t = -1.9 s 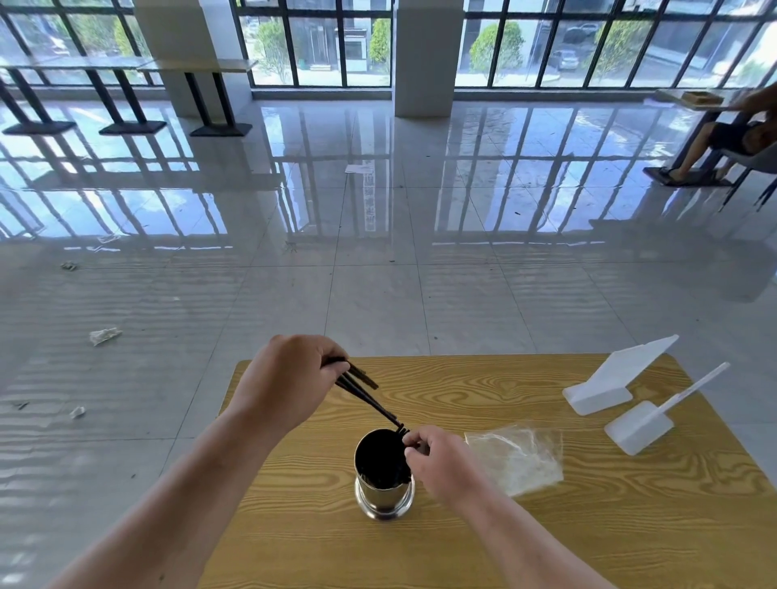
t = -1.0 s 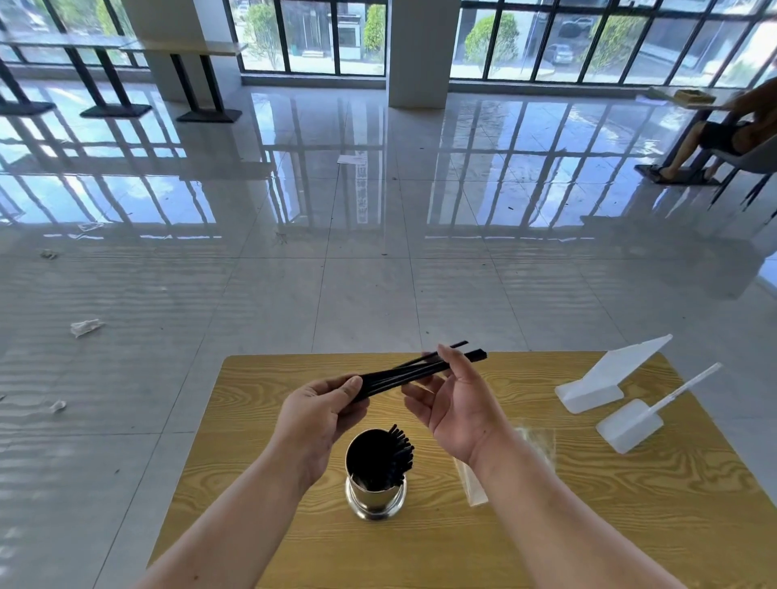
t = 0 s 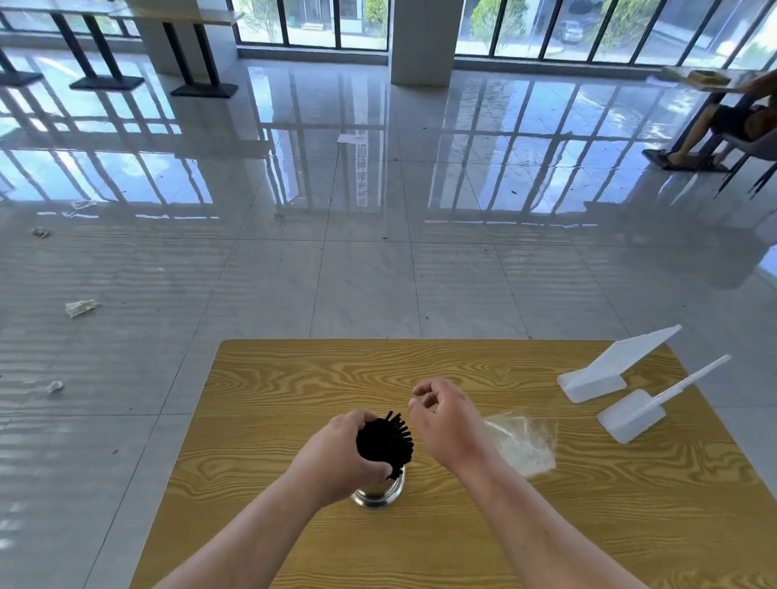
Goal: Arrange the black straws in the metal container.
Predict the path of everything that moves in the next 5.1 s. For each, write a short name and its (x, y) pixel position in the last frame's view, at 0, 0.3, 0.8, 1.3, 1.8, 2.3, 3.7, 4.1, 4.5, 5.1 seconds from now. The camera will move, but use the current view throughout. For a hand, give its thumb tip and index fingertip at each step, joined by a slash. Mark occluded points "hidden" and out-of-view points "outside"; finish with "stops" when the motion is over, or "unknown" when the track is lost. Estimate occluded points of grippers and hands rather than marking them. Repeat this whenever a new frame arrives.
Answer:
bunch of black straws: hidden hidden hidden hidden (370, 421) (361, 400) (407, 405) hidden hidden hidden
left hand: (389, 469)/(378, 417) (398, 479)/(397, 425) (388, 445)/(389, 443) (382, 445)/(387, 442) (370, 416)/(375, 415) (357, 373)/(359, 372) (354, 447)/(353, 428) (385, 493)/(376, 439) (372, 468)/(380, 460) (368, 441)/(372, 439)
right hand: (410, 397)/(413, 395) (394, 441)/(390, 449) (402, 445)/(396, 453) (401, 442)/(395, 450) (405, 436)/(398, 444) (416, 423)/(407, 433) (412, 371)/(417, 397) (392, 423)/(400, 413) (395, 453)/(395, 449) (403, 442)/(400, 447)

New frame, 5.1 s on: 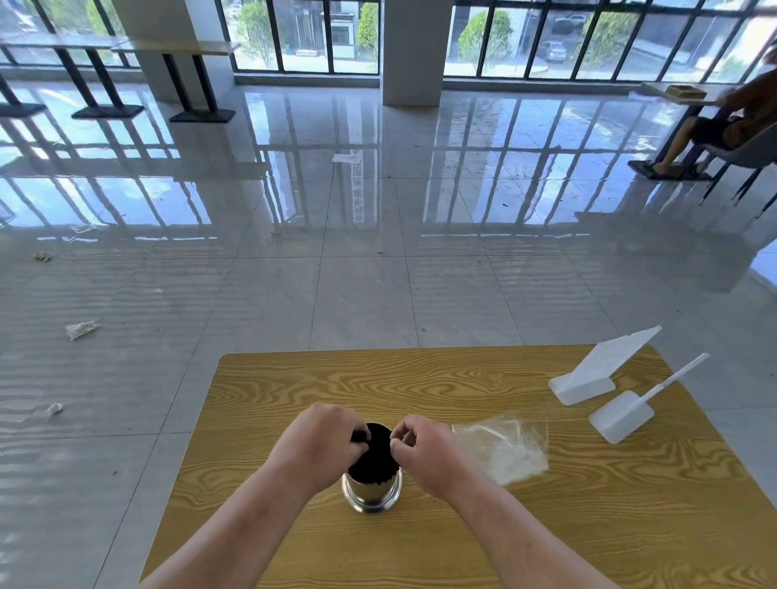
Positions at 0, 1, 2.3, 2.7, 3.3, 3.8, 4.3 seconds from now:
bunch of black straws: (361, 437) (373, 358) (391, 424) hidden hidden hidden hidden
bunch of black straws: hidden hidden hidden hidden hidden (360, 425) (358, 385)
left hand: (362, 442)/(367, 440) (360, 359)/(361, 348) (357, 451)/(351, 430) (384, 499)/(372, 439) (369, 451)/(373, 451) (362, 418)/(365, 417) (340, 364)/(340, 365)
right hand: (396, 443)/(393, 448) (391, 374)/(373, 387) (375, 423)/(384, 413) (388, 456)/(393, 445) (395, 445)/(392, 449) (405, 426)/(398, 429) (414, 409)/(406, 420)

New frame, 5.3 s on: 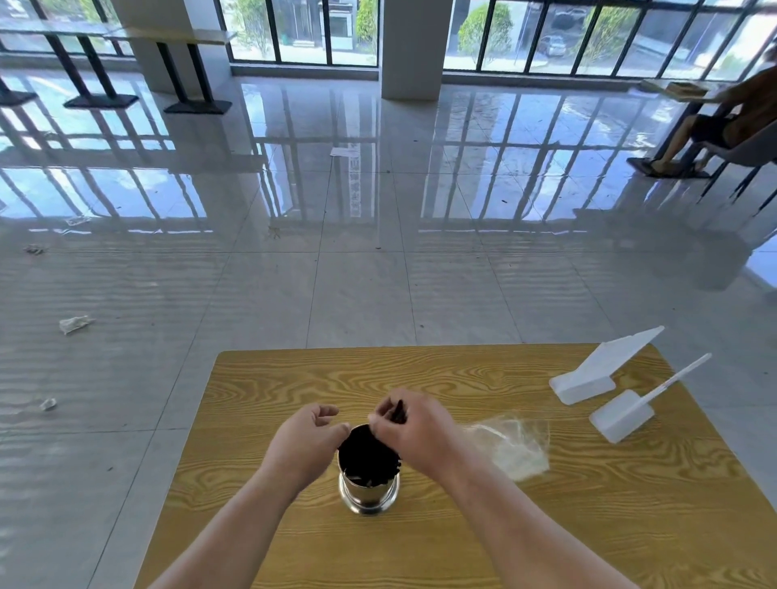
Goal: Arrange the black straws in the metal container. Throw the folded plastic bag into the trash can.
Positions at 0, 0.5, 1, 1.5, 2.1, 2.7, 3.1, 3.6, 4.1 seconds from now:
clear plastic bag: (507, 449) (507, 449) (502, 440) (497, 438) (521, 467) outside outside outside outside
left hand: (348, 423)/(339, 412) (429, 417)/(414, 381) (496, 451)/(482, 416) (482, 474)/(477, 441) (512, 475)/(529, 472) outside outside outside outside
right hand: (370, 415)/(377, 422) (439, 403)/(444, 396) (504, 436)/(521, 411) (501, 457)/(507, 432) (518, 453)/(508, 456) outside/(558, 577) outside outside outside

